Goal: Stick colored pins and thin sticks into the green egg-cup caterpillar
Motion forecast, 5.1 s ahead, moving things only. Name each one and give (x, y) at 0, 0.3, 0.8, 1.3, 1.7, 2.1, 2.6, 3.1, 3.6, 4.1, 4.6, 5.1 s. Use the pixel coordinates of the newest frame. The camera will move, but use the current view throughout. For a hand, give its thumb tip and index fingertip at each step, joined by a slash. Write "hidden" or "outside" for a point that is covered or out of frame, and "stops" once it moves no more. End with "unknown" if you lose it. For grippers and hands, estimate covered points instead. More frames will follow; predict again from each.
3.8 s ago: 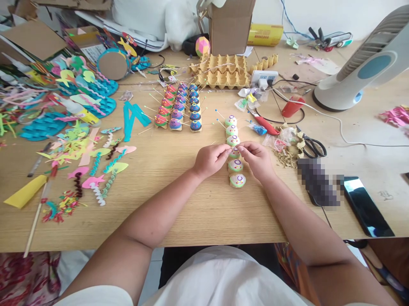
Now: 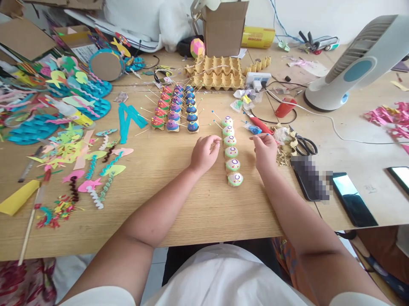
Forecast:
thin wooden stick with blue bead tip: (252, 139) (243, 138) (239, 141) (239, 140) (238, 142) stops
right hand: (253, 135)/(253, 139) (244, 137)/(244, 137) (241, 138)/(243, 139) (240, 138)/(242, 140) (239, 139)/(241, 141) (237, 140)/(239, 142) (236, 141)/(237, 143) (238, 140)/(239, 142) (237, 140)/(238, 143) (236, 139)/(241, 142) (237, 141)/(238, 142) (234, 137)/(241, 143)

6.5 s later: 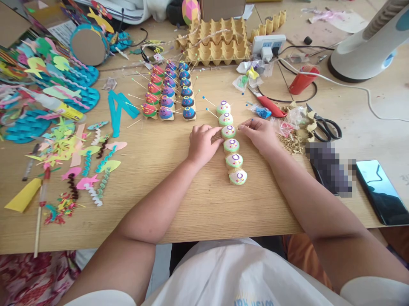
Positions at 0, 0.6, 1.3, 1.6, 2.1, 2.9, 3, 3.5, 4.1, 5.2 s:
thin wooden stick with blue bead tip: (236, 130) (237, 130) (236, 130) (237, 130) (237, 129) (238, 129) (237, 129) (238, 129) (245, 124) (243, 125)
right hand: (238, 127)/(239, 130) (239, 126)/(244, 132) (238, 126)/(244, 131) (238, 126)/(244, 131) (238, 125)/(243, 131) (238, 128)/(240, 129) (239, 127)/(240, 129) (238, 128)/(240, 128) (249, 120)/(253, 114) (249, 120)/(250, 121)

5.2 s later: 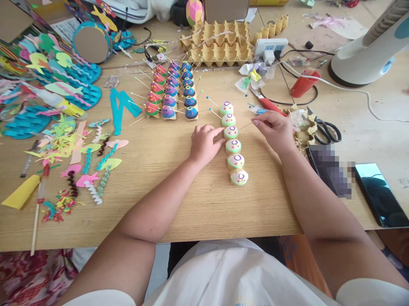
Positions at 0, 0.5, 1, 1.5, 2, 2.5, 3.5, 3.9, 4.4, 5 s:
small blue bead: hidden hidden hidden hidden hidden (213, 127) hidden hidden hidden (207, 118)
left hand: (223, 139)/(224, 130) (223, 139)/(224, 129) (223, 139)/(224, 130) (222, 138)/(222, 128) (224, 131)/(224, 126) (216, 125)/(214, 121) (220, 130)/(217, 128) (209, 124)/(209, 122) (204, 119)/(203, 120) (204, 119)/(210, 116)
right hand: (251, 121)/(252, 122) (252, 121)/(251, 121) (259, 115)/(255, 119) (273, 102)/(268, 113) (294, 93)/(259, 98) (245, 86)/(217, 107) (216, 126)/(225, 131) (232, 101)/(240, 119) (232, 102)/(237, 113) (236, 94)/(239, 115)

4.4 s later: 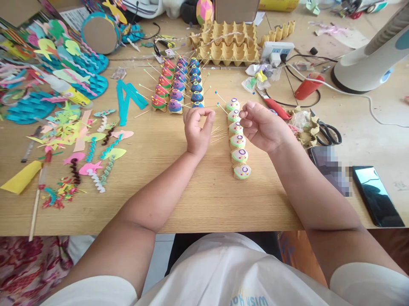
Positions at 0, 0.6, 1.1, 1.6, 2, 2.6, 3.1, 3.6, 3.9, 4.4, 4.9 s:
thin wooden stick: hidden hidden hidden hidden hidden (260, 123) (265, 127) (268, 125) (270, 126) (257, 131) (245, 129)
left hand: (213, 113)/(211, 115) (214, 112)/(218, 111) (201, 108)/(205, 105) (197, 103)/(198, 105) (196, 104)/(199, 104) (203, 106)/(206, 109) (227, 119)/(225, 123) (232, 126)/(229, 130) (234, 128)/(232, 130) (232, 124)/(231, 132) (233, 124)/(230, 125)
right hand: (242, 97)/(246, 109) (247, 89)/(248, 110) (238, 107)/(238, 106) (208, 125)/(207, 128) (212, 134)/(216, 135) (255, 118)/(265, 125) (266, 123)/(270, 128) (269, 125)/(270, 127) (271, 124)/(269, 127) (257, 126)/(254, 135) (246, 125)/(249, 131)

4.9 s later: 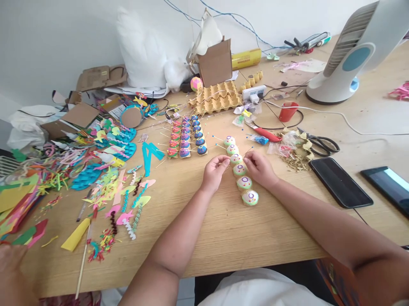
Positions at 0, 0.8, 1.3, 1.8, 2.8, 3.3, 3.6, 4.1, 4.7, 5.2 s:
thin wooden stick: (241, 161) (233, 161) (233, 163) (234, 161) (233, 161) (231, 161) (222, 159) (226, 161) stops
small blue bead: hidden hidden hidden hidden hidden (223, 159) (212, 157) hidden hidden hidden
right hand: (240, 157)/(245, 161) (239, 162)/(240, 165) (236, 166)/(237, 166) (238, 164)/(239, 165) (239, 164)/(238, 166) (238, 164)/(237, 166) (242, 160)/(245, 165) (246, 163)/(245, 163) (245, 162)/(242, 162) (244, 161)/(241, 161)

